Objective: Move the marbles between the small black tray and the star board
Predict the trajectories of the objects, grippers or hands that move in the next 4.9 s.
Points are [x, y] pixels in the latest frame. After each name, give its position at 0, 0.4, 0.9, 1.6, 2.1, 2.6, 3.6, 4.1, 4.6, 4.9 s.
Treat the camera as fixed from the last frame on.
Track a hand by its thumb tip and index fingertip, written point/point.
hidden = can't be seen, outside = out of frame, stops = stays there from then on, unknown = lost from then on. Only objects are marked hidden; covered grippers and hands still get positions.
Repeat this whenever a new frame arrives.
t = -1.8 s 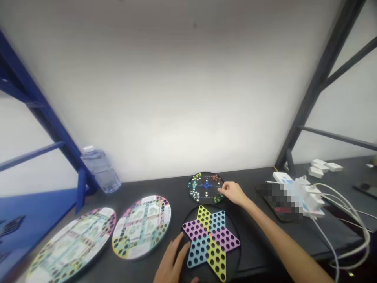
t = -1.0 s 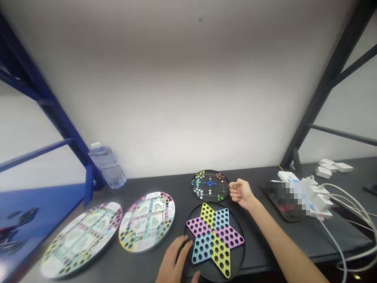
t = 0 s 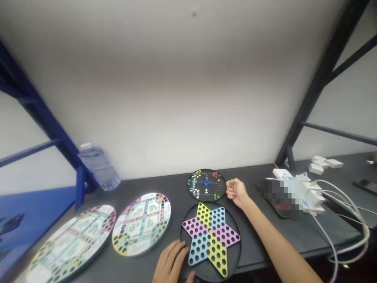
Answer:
bunch of green marbles: [232, 189] [230, 189] [221, 192] [234, 188] [219, 189] [223, 187] [219, 195] [227, 189] [212, 194] [211, 195]
left hand: [189, 269]/[189, 247] [188, 268]/[191, 246] [185, 265]/[188, 244] [183, 263]/[188, 248] [182, 264]/[188, 249] [183, 264]/[187, 247] [180, 251]/[181, 237] [179, 252]/[180, 238] [181, 252]/[183, 242] [181, 253]/[184, 241]
right hand: [230, 178]/[229, 186] [224, 179]/[226, 187] [219, 197]/[219, 196] [232, 179]/[232, 184] [212, 190]/[219, 192] [214, 180]/[219, 184] [211, 199]/[217, 198] [223, 181]/[224, 186] [203, 184]/[211, 195] [204, 187]/[210, 199]

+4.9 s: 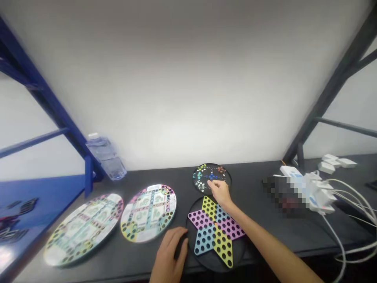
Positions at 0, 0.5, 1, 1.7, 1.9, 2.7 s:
bunch of green marbles: [216, 189] [216, 191] [216, 195] [217, 198] stops
right hand: [209, 181]/[215, 192] [210, 181]/[215, 193] [212, 182]/[213, 192] [218, 198]/[215, 197] [214, 197]/[212, 196] [226, 180]/[226, 180]

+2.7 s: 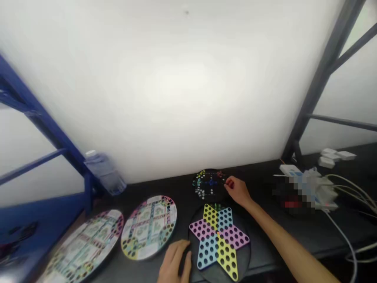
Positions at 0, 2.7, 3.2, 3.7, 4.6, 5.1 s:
bunch of blue marbles: [211, 183] [211, 183] [212, 181] [212, 179] [218, 179] [211, 181]
right hand: [226, 185]/[226, 185] [209, 180]/[214, 183] unknown

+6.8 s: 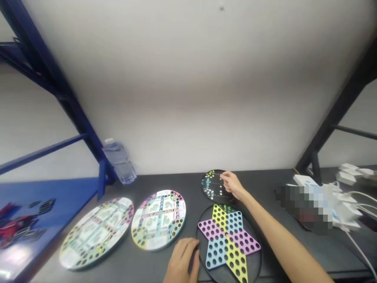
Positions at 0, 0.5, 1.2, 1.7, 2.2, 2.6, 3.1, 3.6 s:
bunch of blue marbles: [226, 181] [246, 193] [248, 215] [246, 215] [247, 216] [248, 219] [251, 226] [251, 226]
left hand: [198, 254]/[201, 243] [199, 253]/[201, 241] [199, 253]/[202, 240] [199, 253]/[202, 240] [233, 281]/[242, 263] [236, 274]/[238, 255] [199, 254]/[202, 234] [201, 256]/[202, 237]
right hand: [221, 175]/[224, 178] [242, 182]/[249, 195] [244, 201]/[245, 218] [242, 202]/[243, 218] [243, 203]/[241, 215] [246, 201]/[242, 213] [235, 267]/[230, 260] [255, 225]/[248, 220]

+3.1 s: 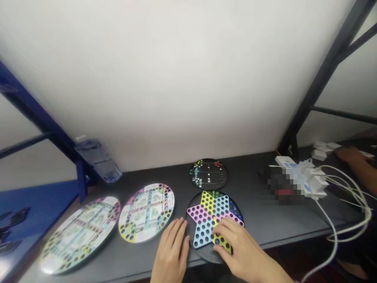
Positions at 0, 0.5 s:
right hand: [219, 247]/[214, 242] [238, 208]/[232, 204]

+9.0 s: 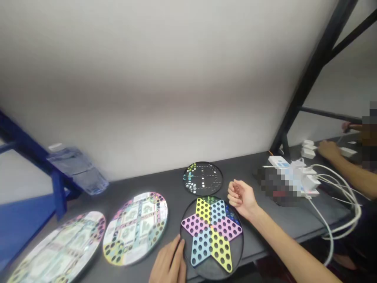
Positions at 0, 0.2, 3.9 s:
bunch of red marbles: [237, 195] [241, 215] [234, 214]
right hand: [233, 181]/[236, 191] [233, 200]/[241, 215] [234, 208]/[234, 207]

